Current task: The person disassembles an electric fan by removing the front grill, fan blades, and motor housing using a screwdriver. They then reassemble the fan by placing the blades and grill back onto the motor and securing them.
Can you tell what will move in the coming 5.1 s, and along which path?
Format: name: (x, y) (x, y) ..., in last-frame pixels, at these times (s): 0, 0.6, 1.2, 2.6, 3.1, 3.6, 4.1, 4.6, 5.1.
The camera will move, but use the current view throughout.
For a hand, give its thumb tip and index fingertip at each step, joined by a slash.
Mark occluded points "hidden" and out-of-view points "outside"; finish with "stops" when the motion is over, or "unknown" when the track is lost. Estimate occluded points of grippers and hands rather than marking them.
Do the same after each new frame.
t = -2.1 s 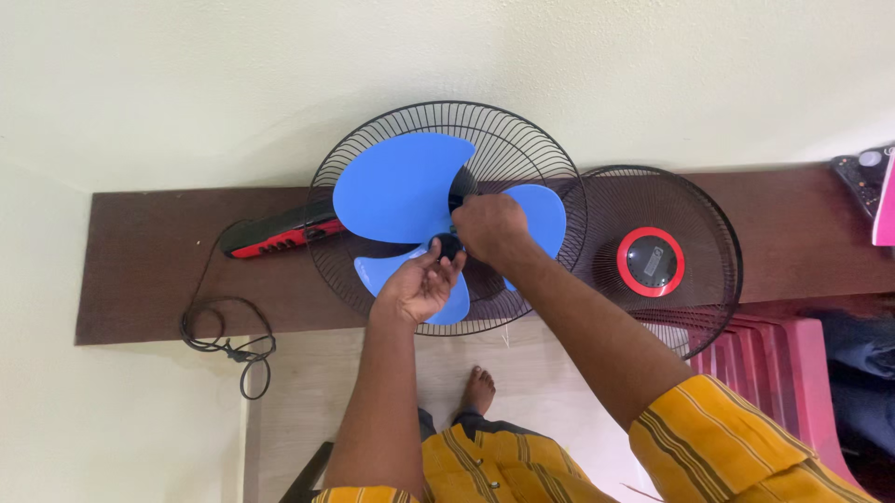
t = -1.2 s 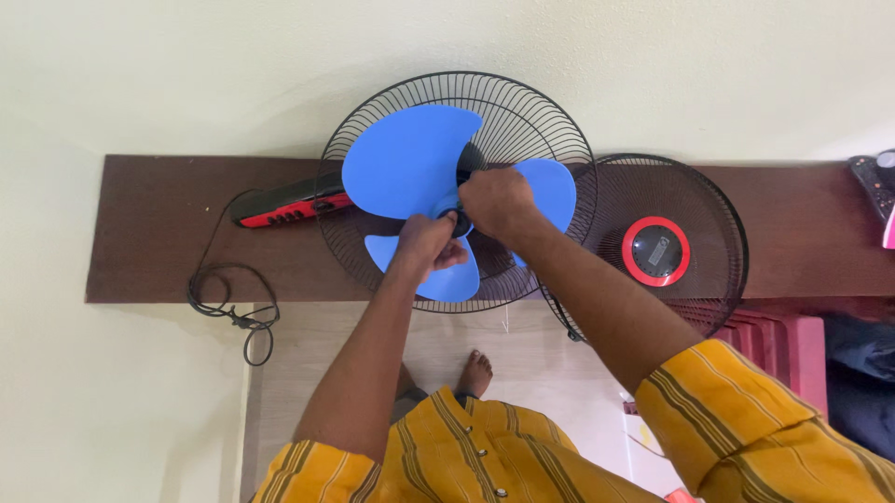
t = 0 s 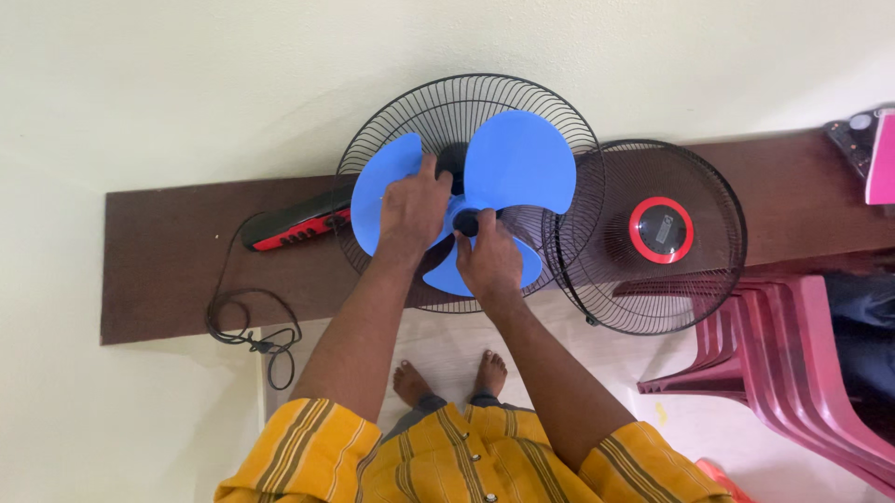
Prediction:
blue three-blade fan propeller: (466, 217) (475, 219) (472, 223) (474, 221) (476, 222) (480, 217) (476, 215) (472, 211) (466, 196)
left hand: (431, 205)/(437, 184) (453, 227)/(447, 198) (448, 219)/(450, 219) (447, 217)/(448, 217) (448, 219)/(448, 217) (453, 216)/(454, 207) (445, 220)/(443, 206) (455, 231)/(439, 217) (444, 220)/(436, 203)
right hand: (458, 236)/(480, 223) (485, 214)/(464, 230) (477, 236)/(484, 237) (469, 233)/(474, 234) (464, 235)/(478, 249) (471, 218)/(486, 241) (469, 213)/(474, 238) (466, 225)/(494, 211) (469, 208)/(472, 197)

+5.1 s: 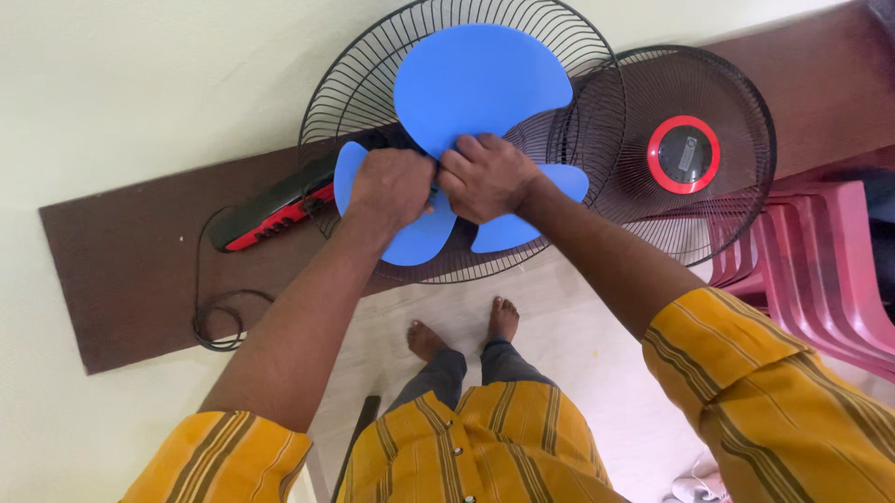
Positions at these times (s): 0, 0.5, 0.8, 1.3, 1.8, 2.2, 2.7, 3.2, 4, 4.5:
blue three-blade fan propeller: (450, 173) (446, 174) (445, 171) (451, 168) (461, 156) (468, 160) (467, 176) (461, 179) (450, 192) (450, 189)
black blade cap nut: hidden hidden hidden hidden (469, 161) (473, 166) (471, 180) (464, 186) (449, 200) (452, 193)
left hand: (428, 205)/(416, 186) (430, 199)/(410, 185) (430, 197)/(410, 180) (430, 198)/(408, 187) (441, 194)/(423, 180) (440, 194)/(423, 180) (435, 204)/(416, 185) (432, 210)/(402, 177) (400, 161)/(364, 134) (430, 176)/(410, 162)
right hand: (454, 191)/(455, 178) (454, 179)/(473, 179) (451, 171)/(447, 160) (460, 163)/(460, 152) (489, 144)/(503, 153) (475, 152)/(484, 175) (453, 185)/(490, 170) (472, 179)/(498, 157) (462, 183)/(475, 168) (443, 210)/(461, 175)

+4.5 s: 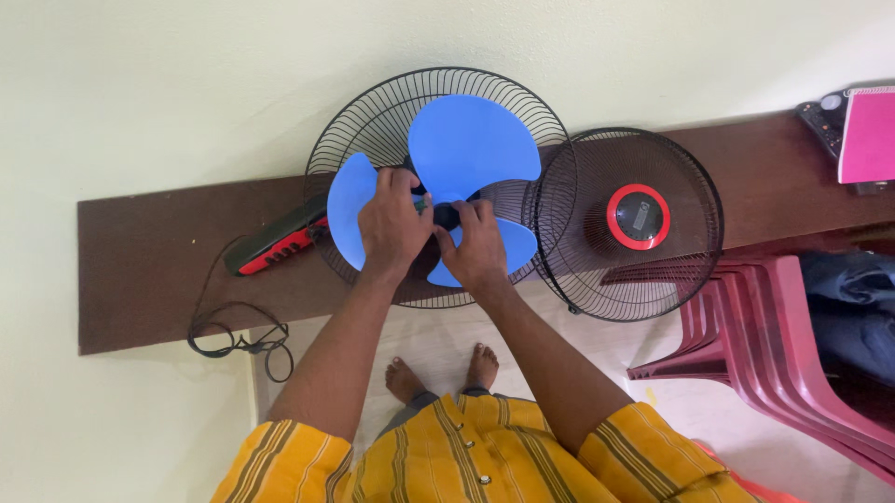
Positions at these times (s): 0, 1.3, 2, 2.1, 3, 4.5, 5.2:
black blade cap nut: (446, 215) (430, 212) (432, 212) (434, 213) stops
small green-handled screwdriver: (421, 204) (396, 206) (395, 212) stops
left hand: (429, 198)/(413, 184) (411, 211)/(407, 200) (405, 216)/(410, 203) (405, 215)/(410, 204) (404, 216)/(409, 205) (406, 217)/(408, 206) (406, 207)/(410, 210)
right hand: (437, 230)/(455, 200) (439, 233)/(433, 207) (420, 223)/(446, 220) (422, 221)/(450, 229) (419, 224)/(447, 222) (414, 241)/(438, 204) (415, 223)/(450, 217)

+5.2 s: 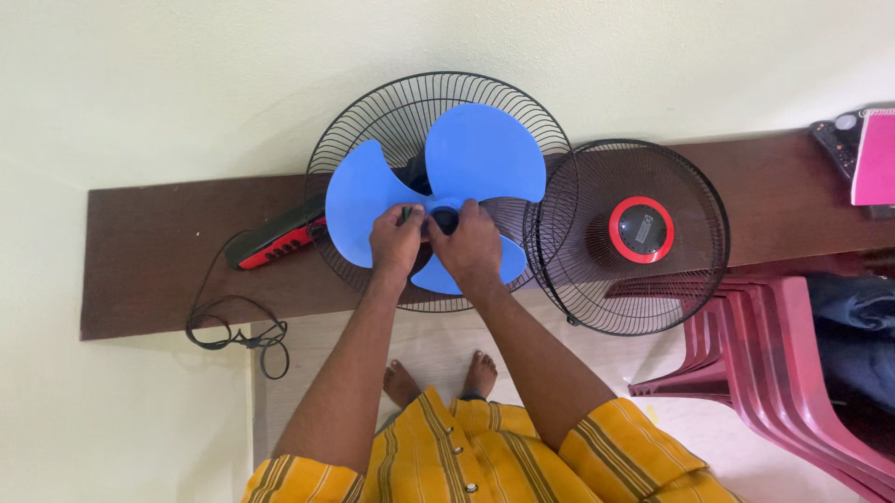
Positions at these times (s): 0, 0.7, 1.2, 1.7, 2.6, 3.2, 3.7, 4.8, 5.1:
blue three-blade fan propeller: (443, 214) (441, 218) (441, 215) (441, 215) (445, 211) (424, 200) stops
black blade cap nut: (445, 219) (441, 225) (441, 220) (441, 220) (506, 221) (621, 221) (631, 207) (637, 198) (636, 200)
small green-handled screwdriver: (404, 215) (408, 218) (406, 218) (409, 219) (413, 214) (449, 206) (558, 203) (557, 190) (552, 190)
left hand: (419, 206)/(423, 209) (425, 212)/(427, 214) (417, 222)/(422, 214) (418, 232)/(423, 214) (433, 221)/(423, 209) (464, 195)/(454, 187) (573, 200)/(567, 194) (572, 190)/(569, 188) (566, 189)/(565, 189)
right hand: (428, 221)/(463, 217) (446, 205)/(458, 240) (454, 211)/(447, 244) (453, 213)/(446, 246) (519, 210)/(505, 227) (623, 214)/(616, 224) (615, 222)/(631, 216) (589, 224)/(633, 209) (590, 222)/(640, 209)

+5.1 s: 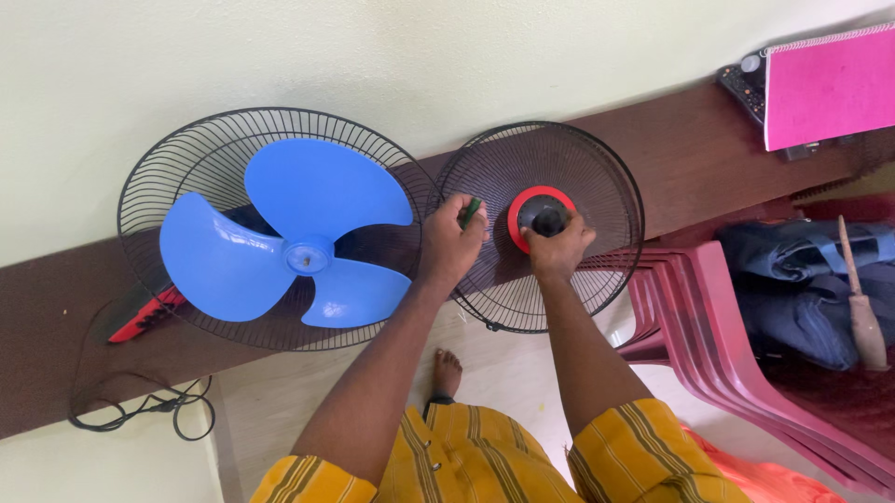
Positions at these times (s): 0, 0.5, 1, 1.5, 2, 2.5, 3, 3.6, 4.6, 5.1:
blue three-blade fan propeller: (308, 256) (308, 256) (308, 256) (338, 269) (353, 259) (353, 259) (357, 258) (355, 260) (368, 272) (314, 270)
black blade cap nut: (550, 222) (532, 263) stops
small green-handled screwdriver: (468, 212) (436, 203) (307, 226) (229, 275) (241, 275) (237, 279) (236, 281) (241, 275) (229, 282) (154, 322)
left hand: (483, 211)/(483, 210) (451, 200)/(452, 199) (321, 219)/(326, 216) (249, 264)/(225, 261) (273, 270)/(222, 260) (278, 268)/(219, 259) (277, 268)/(218, 260) (270, 258)/(213, 243) (264, 260)/(234, 261) (177, 284)/(149, 294)
right hand: (522, 232)/(570, 211) (499, 218)/(548, 197) (396, 219)/(411, 213) (369, 244)/(402, 244) (368, 262)/(388, 251) (364, 263)/(390, 248) (365, 257)/(394, 244) (365, 265)/(374, 253) (374, 279)/(385, 264) (327, 278)/(334, 261)

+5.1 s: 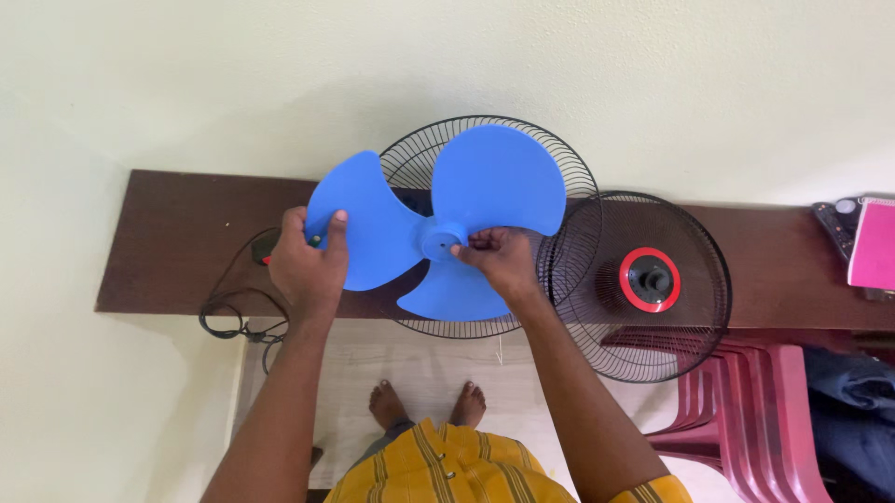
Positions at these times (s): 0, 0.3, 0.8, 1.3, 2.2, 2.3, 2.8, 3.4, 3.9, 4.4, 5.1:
blue three-blade fan propeller: (443, 240) (381, 235) (277, 245) (230, 265) (191, 282) (191, 282) (183, 280) (208, 268) stops
small green-handled screwdriver: (315, 242) (239, 261) (140, 317) (99, 337) (73, 311) (84, 305) (135, 290) (235, 252) (434, 248) (502, 257) (497, 257)
left hand: (344, 216)/(316, 218) (264, 228)/(241, 243) (154, 284)/(143, 305) (117, 309)/(104, 331) (98, 314)/(52, 312) (109, 311)/(73, 306) (148, 290)/(136, 282) (246, 244)/(245, 234) (443, 251)/(449, 220) (485, 269)/(481, 248) (452, 256)/(454, 252)
right hand: (453, 250)/(460, 238) (402, 246)/(412, 231) (321, 255)/(324, 211) (326, 253)/(319, 243) (291, 284)/(283, 272) (287, 284)/(279, 273) (264, 281)/(268, 264) (300, 235)/(302, 228) (444, 233)/(444, 225) (539, 243)/(522, 249) (512, 256)/(516, 258)

